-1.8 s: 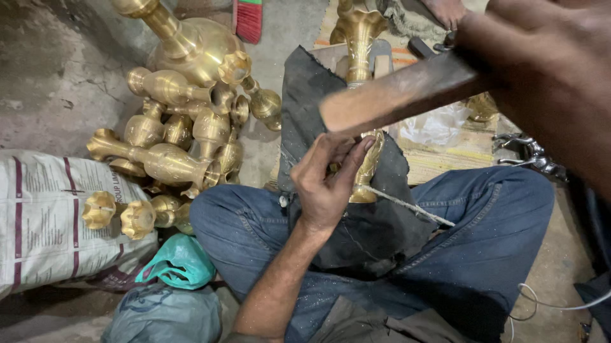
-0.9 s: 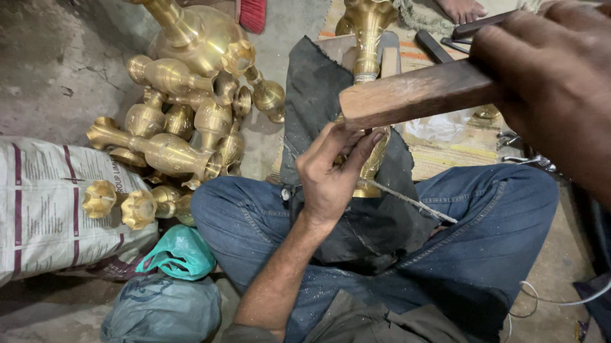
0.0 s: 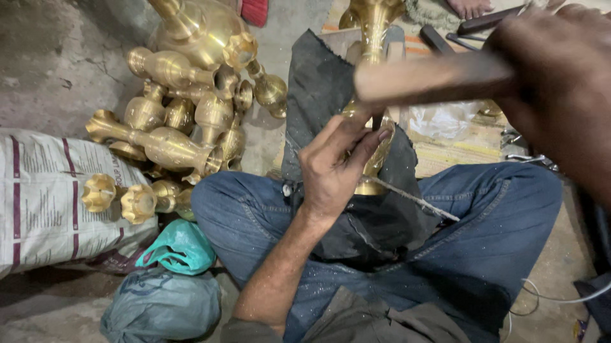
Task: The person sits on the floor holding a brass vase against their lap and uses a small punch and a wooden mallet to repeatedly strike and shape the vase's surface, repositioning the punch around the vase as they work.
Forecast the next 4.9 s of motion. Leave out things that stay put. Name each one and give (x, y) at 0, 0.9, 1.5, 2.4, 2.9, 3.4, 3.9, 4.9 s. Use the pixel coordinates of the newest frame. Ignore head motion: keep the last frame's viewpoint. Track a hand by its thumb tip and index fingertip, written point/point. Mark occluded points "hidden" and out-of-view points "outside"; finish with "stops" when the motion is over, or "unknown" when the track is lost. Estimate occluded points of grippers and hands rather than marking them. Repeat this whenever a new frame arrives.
wooden mallet: (444, 76) (445, 62) (440, 80) (452, 84) (515, 50) (446, 87) (395, 91) (473, 104)
small metal punch: (377, 120) (381, 115) (382, 119) (385, 120) (387, 116) (385, 121) (324, 105) (392, 123)
left hand: (381, 134)/(372, 111) (383, 135)/(376, 103) (384, 134)/(377, 106) (388, 137)/(383, 113) (382, 139)/(380, 104) (383, 142)/(381, 113) (337, 125)/(338, 94) (379, 147)/(386, 120)
right hand: (468, 96)/(478, 57) (458, 87)/(469, 47) (478, 91)/(481, 53) (475, 97)/(481, 68) (481, 96)/(496, 88) (477, 106)/(499, 86) (379, 138)/(384, 105) (486, 119)/(514, 100)

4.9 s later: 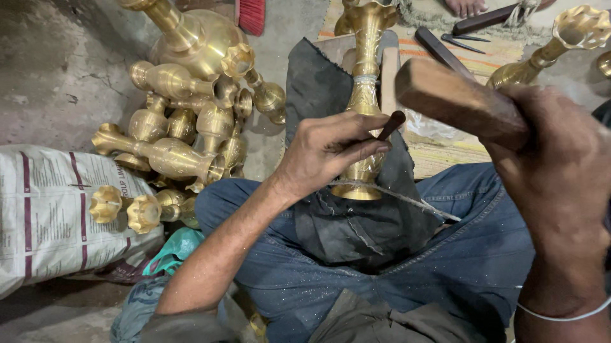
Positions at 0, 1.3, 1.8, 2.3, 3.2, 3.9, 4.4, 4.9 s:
wooden mallet: (468, 105) (498, 112) (501, 120) (505, 121) (544, 128) (481, 146) (532, 133) (468, 123)
small metal punch: (390, 127) (396, 125) (400, 126) (402, 127) (411, 132) (408, 137) (413, 137) (394, 126)
left hand: (377, 151)/(383, 124) (383, 148)/(395, 121) (382, 147)/(399, 119) (387, 149)/(404, 119) (393, 156)/(412, 123) (393, 155)/(416, 128) (391, 157)/(419, 129) (389, 146)/(407, 124)
right hand: (481, 120)/(508, 100) (485, 129)/(512, 114) (487, 134)/(518, 112) (493, 138)/(518, 130) (491, 151)/(516, 140) (485, 157)/(513, 150) (489, 150)/(518, 141) (476, 142)/(500, 128)

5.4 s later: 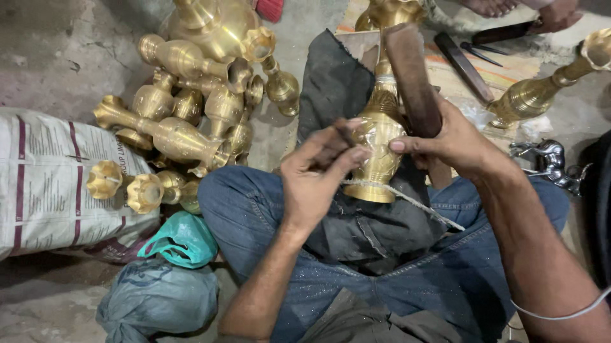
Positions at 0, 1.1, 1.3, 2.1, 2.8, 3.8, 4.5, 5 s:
wooden mallet: (417, 95) (455, 115) (461, 99) (441, 133) (445, 125) (467, 120) (452, 131) (471, 122)
small metal punch: (346, 136) (366, 154) (372, 151) (373, 154) (374, 157) (380, 152) (383, 150) (385, 149)
left hand: (358, 151)/(354, 124) (376, 167)/(364, 146) (376, 169)/(365, 147) (382, 166)/(371, 154) (379, 167)/(373, 148) (381, 168)/(373, 149) (381, 169)/(381, 146) (379, 167)/(379, 138)
right hand: (393, 148)/(404, 105) (479, 126)/(484, 93) (488, 132)/(492, 95) (488, 135)/(490, 101) (487, 132)/(497, 108) (499, 135)/(502, 117) (500, 137)/(507, 109) (491, 131)/(507, 100)

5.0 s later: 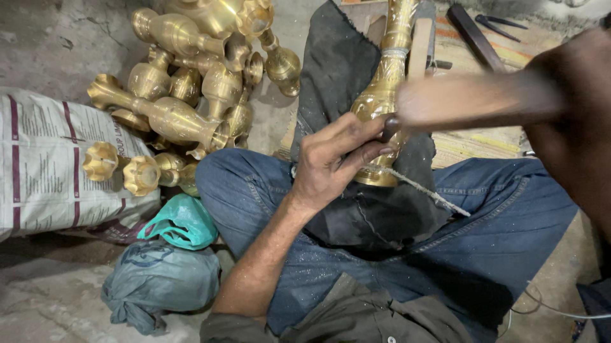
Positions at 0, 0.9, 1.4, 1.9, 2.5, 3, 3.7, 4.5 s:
wooden mallet: (482, 100) (481, 109) (506, 91) (437, 119) (478, 125) (519, 117) (559, 122) (497, 131)
small metal punch: (389, 130) (388, 135) (379, 135) (398, 131) (391, 133) (399, 127) (403, 126) (409, 129)
left hand: (382, 149)/(382, 118) (384, 152)/(390, 122) (370, 152)/(378, 128) (389, 156)/(401, 125) (380, 150)/(394, 117) (381, 150)/(397, 118) (385, 149)/(404, 114) (387, 149)/(409, 117)
right hand: (504, 111)/(523, 76) (512, 112)/(526, 87) (500, 122)/(526, 100) (456, 147)/(465, 118) (511, 128)/(532, 113) (498, 128)/(535, 107) (501, 129)/(539, 112) (502, 138)/(537, 133)

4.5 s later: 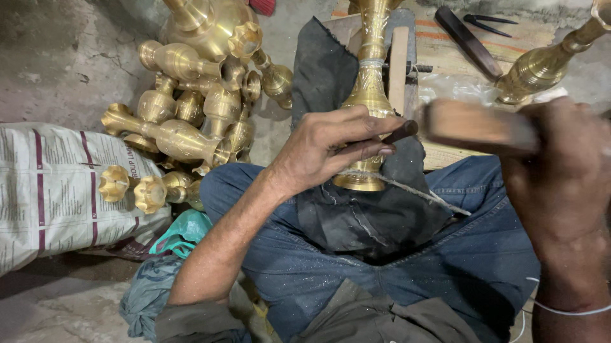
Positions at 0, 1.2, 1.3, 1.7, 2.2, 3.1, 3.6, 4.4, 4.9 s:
wooden mallet: (487, 129) (547, 140) (512, 129) (494, 133) (550, 140) (561, 149) (473, 141) (411, 85) (407, 97)
small metal punch: (399, 133) (408, 135) (409, 135) (411, 136) (414, 136) (418, 138) (401, 136) (365, 133) (363, 141)
engraved brass vase: (369, 92) (369, 92) (369, 92) (369, 92) (369, 92) (369, 92) (369, 92) (368, 97) (359, 101)
left hand: (380, 155)/(397, 122) (389, 158)/(411, 121) (389, 158)/(413, 122) (392, 156)/(416, 126) (392, 156)/(416, 127) (395, 155)/(427, 127) (385, 153)/(411, 123) (381, 150)/(370, 121) (371, 150)/(358, 133)
right hand: (493, 135)/(525, 128) (494, 140)/(521, 124) (505, 143)/(526, 137) (515, 144)/(538, 145) (505, 138)/(531, 125) (511, 149)/(532, 155) (477, 146)/(507, 134) (395, 139)/(406, 99) (460, 89)/(460, 51)

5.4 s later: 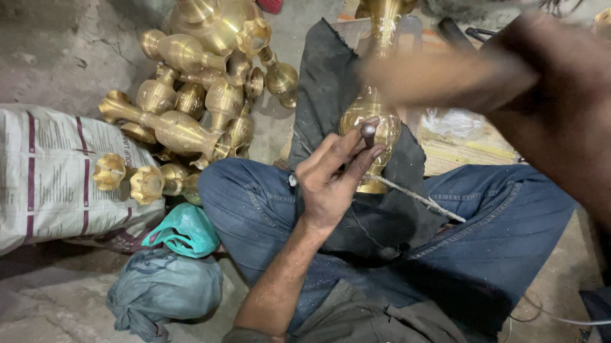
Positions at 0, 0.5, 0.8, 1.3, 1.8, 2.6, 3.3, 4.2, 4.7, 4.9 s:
wooden mallet: (453, 81) (444, 99) (437, 112) (462, 87) (439, 116) (444, 118) (439, 122) (446, 125) (400, 90) (405, 94)
small metal punch: (368, 135) (374, 136) (376, 136) (380, 136) hidden hidden hidden (376, 151) (290, 146) (304, 144)
left hand: (375, 152)/(362, 128) (375, 151)/(367, 131) (379, 150)/(375, 137) (379, 154)/(374, 127) (384, 156)/(378, 140) (385, 159)/(383, 137) (379, 159)/(379, 144) (373, 163)/(378, 145) (299, 151)/(287, 127) (314, 151)/(304, 126)
right hand: (467, 105)/(479, 68) (485, 109)/(492, 83) (499, 111)/(495, 81) (487, 124)/(501, 92) (488, 119)/(501, 91) (504, 113)/(507, 102) (487, 123)/(499, 99) (477, 136)/(486, 111) (380, 138)/(411, 81) (381, 144)/(392, 91)

